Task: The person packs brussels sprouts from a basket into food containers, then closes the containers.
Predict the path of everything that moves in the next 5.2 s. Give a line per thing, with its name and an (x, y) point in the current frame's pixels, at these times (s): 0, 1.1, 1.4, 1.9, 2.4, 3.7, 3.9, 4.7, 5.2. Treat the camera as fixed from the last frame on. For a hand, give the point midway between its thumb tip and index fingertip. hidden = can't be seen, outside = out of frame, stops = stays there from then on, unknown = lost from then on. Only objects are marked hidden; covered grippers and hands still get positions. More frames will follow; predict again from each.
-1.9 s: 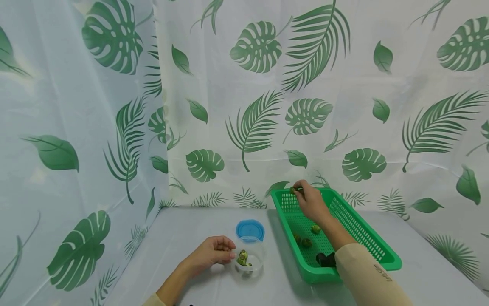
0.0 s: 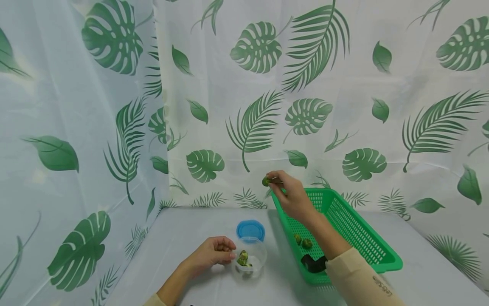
round green brussels sprout: (266, 181) (265, 198) (263, 202) (256, 210) (252, 223) (252, 247) (252, 249) (251, 255) (251, 257)
right hand: (276, 181) (276, 199) (274, 203) (266, 210) (261, 223) (259, 245) (257, 247) (256, 254) (256, 258)

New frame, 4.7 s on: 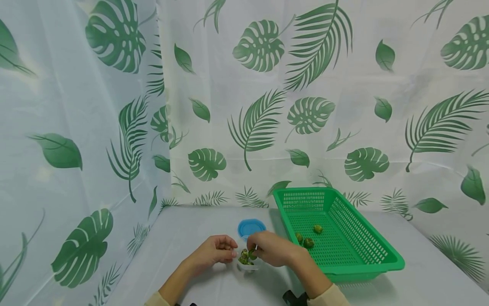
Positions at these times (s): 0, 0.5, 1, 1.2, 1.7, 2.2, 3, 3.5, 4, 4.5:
right hand: (257, 253) (258, 257) (258, 256) (257, 256) (257, 253) (257, 247) (256, 238) (264, 226) (271, 216) (281, 206)

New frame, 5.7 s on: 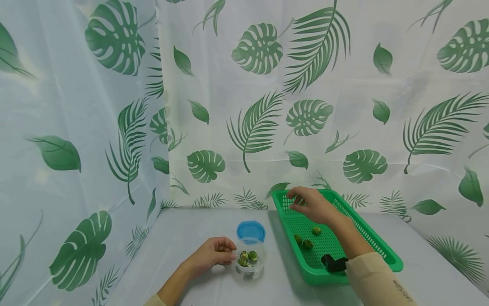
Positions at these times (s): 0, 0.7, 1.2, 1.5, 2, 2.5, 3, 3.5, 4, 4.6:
right hand: (296, 203) (298, 205) (300, 208) (300, 212) (301, 219) (303, 227) (305, 237) stops

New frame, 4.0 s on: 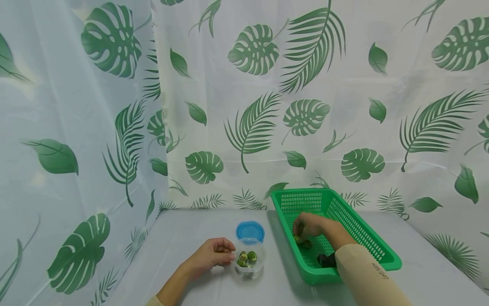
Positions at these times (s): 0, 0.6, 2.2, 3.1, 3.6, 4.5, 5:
oval green brussels sprout: (298, 240) (297, 235) (291, 215) (290, 209) (288, 203) (280, 192) (274, 188)
right hand: (305, 238) (305, 235) (299, 213) (298, 208) (297, 203) (292, 192) (285, 189)

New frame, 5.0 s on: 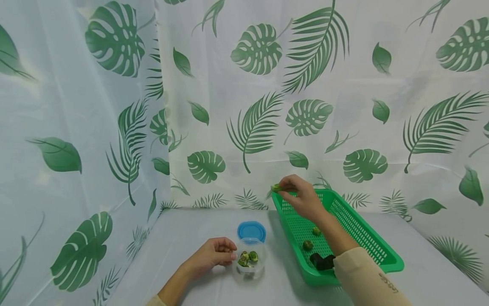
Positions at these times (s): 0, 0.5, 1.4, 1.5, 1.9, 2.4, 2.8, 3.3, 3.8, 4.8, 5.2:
oval green brussels sprout: (276, 188) (271, 188) (263, 195) (263, 197) (261, 201) (259, 208) (256, 217) (255, 230) (257, 246) (257, 258) (257, 258)
right hand: (287, 189) (282, 189) (276, 198) (276, 199) (275, 204) (272, 212) (268, 219) (265, 231) (266, 244) (264, 256) (264, 258)

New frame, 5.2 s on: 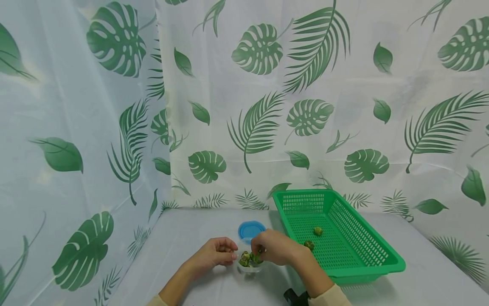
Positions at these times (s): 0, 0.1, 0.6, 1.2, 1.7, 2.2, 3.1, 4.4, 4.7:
right hand: (265, 258) (265, 258) (266, 257) (263, 255) (260, 246) (260, 241) (266, 219) (287, 195) (292, 193)

